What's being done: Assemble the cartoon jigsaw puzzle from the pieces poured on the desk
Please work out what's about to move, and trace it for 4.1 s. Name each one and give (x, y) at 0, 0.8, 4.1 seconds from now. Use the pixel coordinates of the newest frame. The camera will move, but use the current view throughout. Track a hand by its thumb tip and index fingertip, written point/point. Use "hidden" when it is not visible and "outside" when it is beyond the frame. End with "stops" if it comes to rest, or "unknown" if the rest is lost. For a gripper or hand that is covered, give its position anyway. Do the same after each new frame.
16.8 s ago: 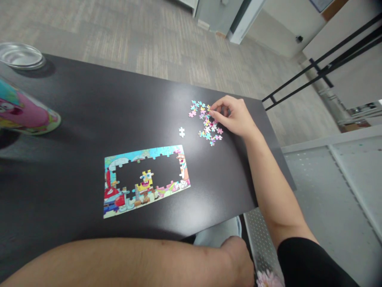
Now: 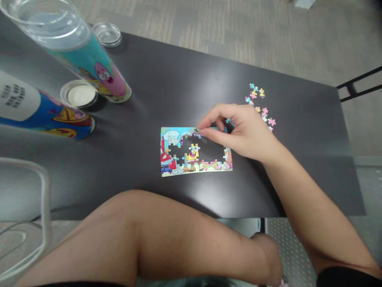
purple patterned puzzle piece: (198, 131) (183, 141) (185, 139)
left hand: (262, 269)/(259, 280) (266, 277)/(273, 276) (271, 275)/(264, 281)
right hand: (200, 132)/(200, 132) (183, 143)/(183, 141) (207, 152)/(203, 153)

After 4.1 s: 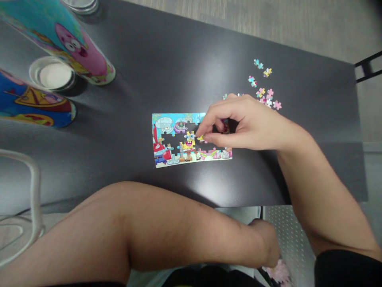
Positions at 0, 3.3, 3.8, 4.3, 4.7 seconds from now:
teal and brown puzzle piece: hidden (245, 100) (196, 124) (181, 140) (180, 135)
right hand: (204, 140)/(200, 142) (239, 110)/(250, 100) (201, 122)/(199, 126) (185, 140)/(183, 140) (178, 139)/(179, 132)

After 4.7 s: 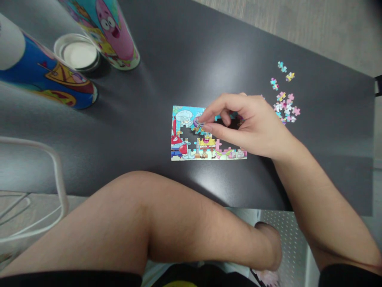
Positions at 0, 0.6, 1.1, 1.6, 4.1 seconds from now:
teal and brown puzzle piece: (199, 129) (196, 128) (193, 134) (192, 132) (183, 132)
yellow patterned puzzle piece: (290, 77) (290, 77) (290, 77) (290, 77) (294, 69)
left hand: (258, 256)/(260, 267) (260, 259)/(264, 269) (259, 261)/(267, 264) (260, 261)/(269, 264) unknown
right hand: (197, 133)/(197, 126) (197, 129)/(195, 124) (194, 134)/(193, 135) (198, 130)/(186, 134) (270, 81)/(282, 73)

